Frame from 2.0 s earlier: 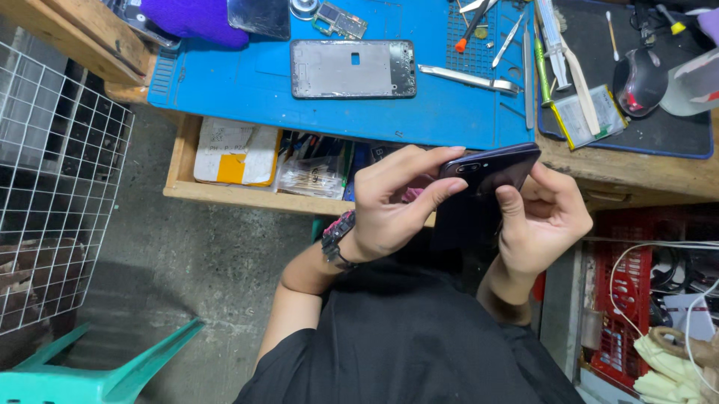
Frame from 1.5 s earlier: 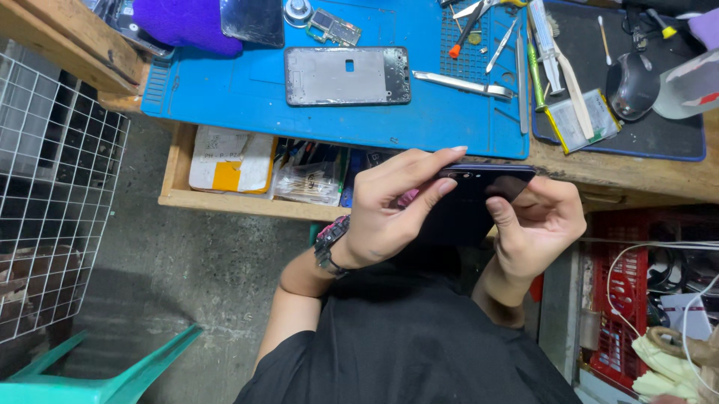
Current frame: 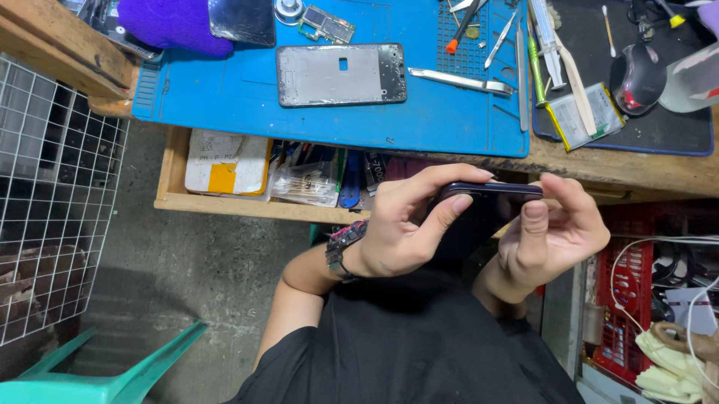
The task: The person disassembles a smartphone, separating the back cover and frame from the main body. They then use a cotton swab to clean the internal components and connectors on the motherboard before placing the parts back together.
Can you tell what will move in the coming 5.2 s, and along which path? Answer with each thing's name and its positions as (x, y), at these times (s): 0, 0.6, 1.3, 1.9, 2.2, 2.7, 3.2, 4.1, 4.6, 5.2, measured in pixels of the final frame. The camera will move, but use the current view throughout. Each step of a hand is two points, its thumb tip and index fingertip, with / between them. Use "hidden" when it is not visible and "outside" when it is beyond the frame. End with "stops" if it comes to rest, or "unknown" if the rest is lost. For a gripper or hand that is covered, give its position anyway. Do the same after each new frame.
dark blue phone back cover: (477, 215) (485, 217) (481, 219) (482, 219) (484, 214) (472, 195) (479, 185) (534, 207) (539, 224) (511, 208)
left hand: (463, 199)/(478, 173) (465, 203)/(487, 179) (460, 204)/(483, 181) (460, 205)/(481, 186) (468, 197)/(484, 179) (457, 169)/(459, 151) (464, 179)/(460, 159) (510, 206)/(513, 187) (507, 222)/(509, 208) (494, 179)/(499, 156)
right hand: (533, 201)/(546, 181) (530, 211)/(541, 197) (521, 213)/(534, 202) (530, 202)/(541, 191) (530, 193)/(540, 184) (521, 155)/(524, 158) (528, 160)/(534, 158) (591, 186)/(597, 184) (595, 213)/(601, 203) (580, 172)/(588, 176)

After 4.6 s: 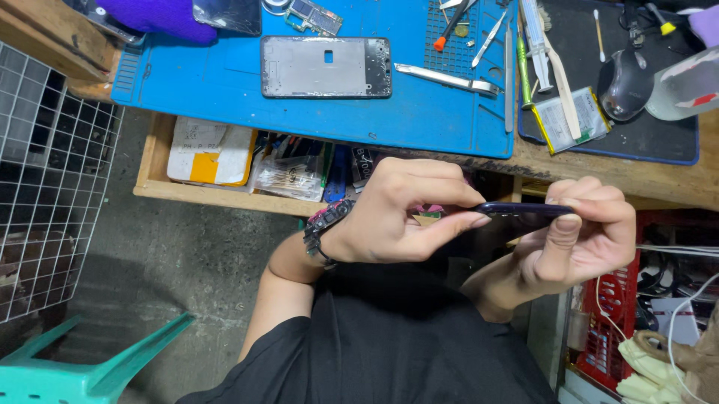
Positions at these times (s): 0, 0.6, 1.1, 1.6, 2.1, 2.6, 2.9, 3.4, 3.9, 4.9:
dark blue phone back cover: (511, 224) (485, 207) (476, 210) (450, 250) (443, 241) (426, 221) (421, 212) (431, 208) (427, 193) (422, 122)
left hand: (477, 220)/(479, 206) (468, 177)/(474, 154) (453, 175)/(460, 156) (405, 257)/(487, 237) (388, 252)/(461, 227) (388, 242)/(451, 211) (380, 236)/(447, 208) (379, 233)/(455, 212) (379, 220)/(446, 199) (349, 149)/(378, 102)
right hand: (567, 215)/(576, 206) (555, 174)/(564, 178) (534, 184)/(543, 183) (469, 228)/(483, 223) (460, 232)/(472, 213) (454, 217)/(458, 199) (450, 212)/(451, 195) (454, 208)/(454, 189) (461, 192)/(461, 176) (485, 112)/(488, 90)

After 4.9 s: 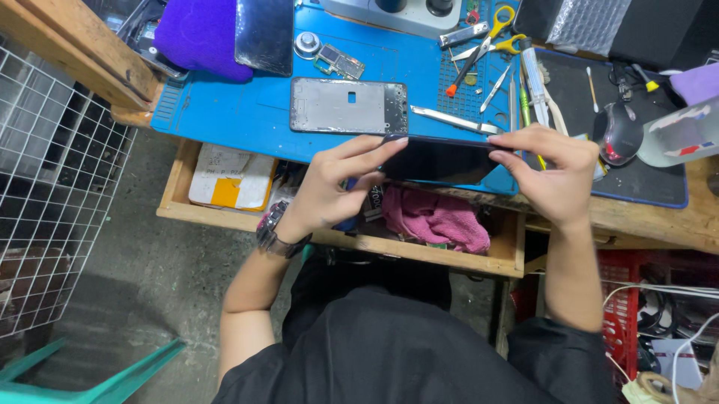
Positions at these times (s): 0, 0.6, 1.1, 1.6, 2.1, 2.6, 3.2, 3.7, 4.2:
dark blue phone back cover: (438, 159) (437, 169) (436, 170) (444, 171) (428, 172) (529, 121) (508, 161) (521, 133) (513, 114)
left hand: (370, 181)/(401, 141) (362, 182)/(392, 151) (358, 182)/(391, 154) (406, 173)/(418, 143) (452, 194)/(470, 176) (514, 133)/(549, 118) (475, 197)/(498, 174) (474, 195)/(483, 184) (496, 164)/(534, 130)
right hand: (495, 153)/(498, 134) (495, 159)/(498, 155) (495, 169)/(501, 159) (490, 180)/(495, 167) (481, 187)/(489, 184) (548, 150)/(577, 128) (559, 190)/(567, 170) (579, 197)/(582, 181) (557, 150)/(565, 122)

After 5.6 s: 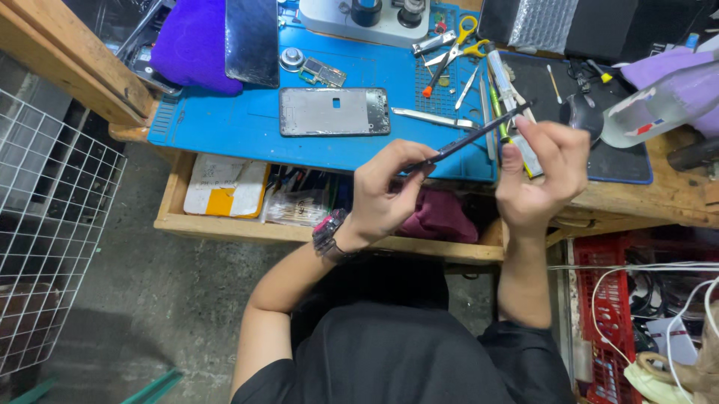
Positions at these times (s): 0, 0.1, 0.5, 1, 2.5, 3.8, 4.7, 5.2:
dark blue phone back cover: (470, 137) (467, 146) (455, 162) (463, 153) (467, 77) stops
grey phone frame with orange flex cable: (335, 112) (335, 112) (335, 112) (335, 112) (335, 117) (441, 125) (424, 109) (400, 136)
left hand: (422, 167)/(427, 155) (423, 174)/(429, 164) (427, 178)/(435, 160) (436, 158)/(438, 146) (337, 144)/(333, 75) (408, 115)/(453, 126) (383, 104)/(431, 106) (374, 149)/(402, 133)
right hand: (496, 140)/(506, 121) (490, 148)/(501, 132) (471, 160)/(481, 152) (481, 153)/(493, 142) (511, 72)/(520, 49) (475, 129)/(477, 81) (438, 165)/(422, 144) (412, 205)/(398, 173)

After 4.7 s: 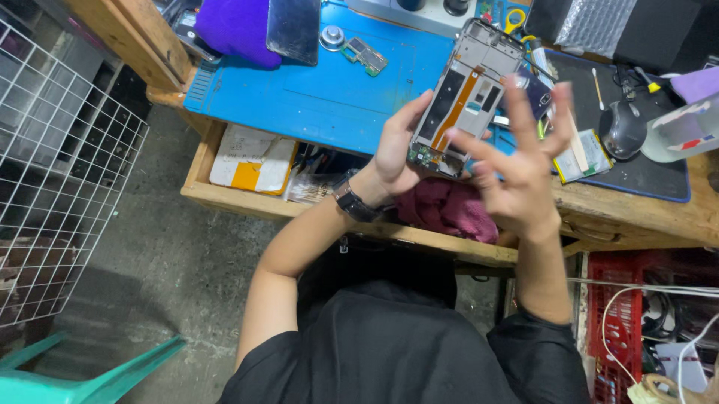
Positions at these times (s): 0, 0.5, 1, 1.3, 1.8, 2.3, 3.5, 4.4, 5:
grey phone frame with orange flex cable: (465, 101) (437, 126) (488, 97) (475, 103) (474, 111) (494, 116) (441, 129) (476, 119) (428, 128)
small phone motherboard: (365, 56) (365, 56) (365, 56) (365, 56) (392, 35) (455, 107) (344, 58) stops
left hand: (424, 91)/(473, 99) (408, 137)/(438, 123) (411, 150)/(417, 112) (352, 53)/(377, 26) (384, 35)/(409, 17) (448, 101)/(466, 85) (418, 145)/(459, 80) (468, 137)/(462, 135) (407, 129)/(424, 122)
right hand: (474, 160)/(459, 136) (441, 198)/(431, 164) (503, 140)/(519, 129) (484, 144)/(528, 106) (487, 151)/(528, 111) (446, 153)/(458, 116) (479, 138)/(502, 99) (465, 197)/(494, 168) (475, 194)/(478, 165)

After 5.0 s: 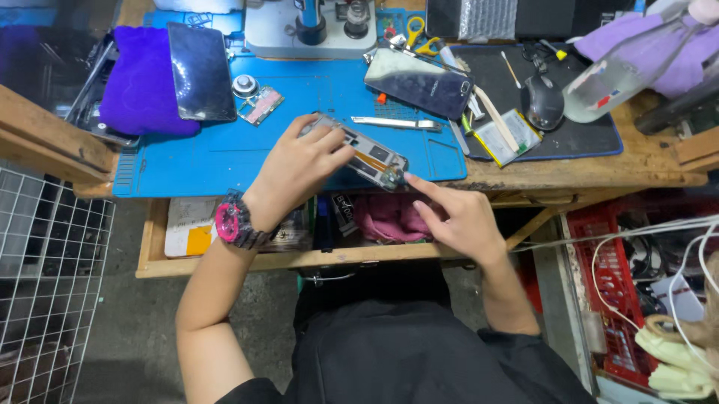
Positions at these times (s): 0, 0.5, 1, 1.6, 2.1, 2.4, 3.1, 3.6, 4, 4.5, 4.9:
grey phone frame with orange flex cable: (354, 153) (340, 154) (352, 161) (348, 136) (345, 159) (342, 157) (345, 158) (346, 160) (342, 155) (341, 156) (335, 143)
cream toothbrush: (495, 118) (495, 118) (495, 118) (473, 105) (492, 93) (535, 84) (450, 161) (458, 150) (450, 151) (442, 152) (471, 109)
left hand: (335, 159)/(348, 149) (338, 177)/(330, 158) (363, 192)/(349, 147) (368, 173)/(351, 104) (367, 192)/(353, 126) (363, 192)/(352, 127) (361, 191)/(359, 129) (365, 193)/(357, 133) (367, 187)/(354, 124) (368, 187)/(357, 126) (366, 171)/(343, 108)
right hand: (418, 202)/(411, 175) (613, 183)/(593, 144) (434, 142)/(434, 122) (463, 123)/(471, 106) (504, 100)/(504, 93) (519, 103)/(513, 97) (451, 170)/(437, 162) (459, 150)/(457, 146) (523, 92)/(533, 112) (455, 122)/(470, 140) (478, 93)/(489, 109)

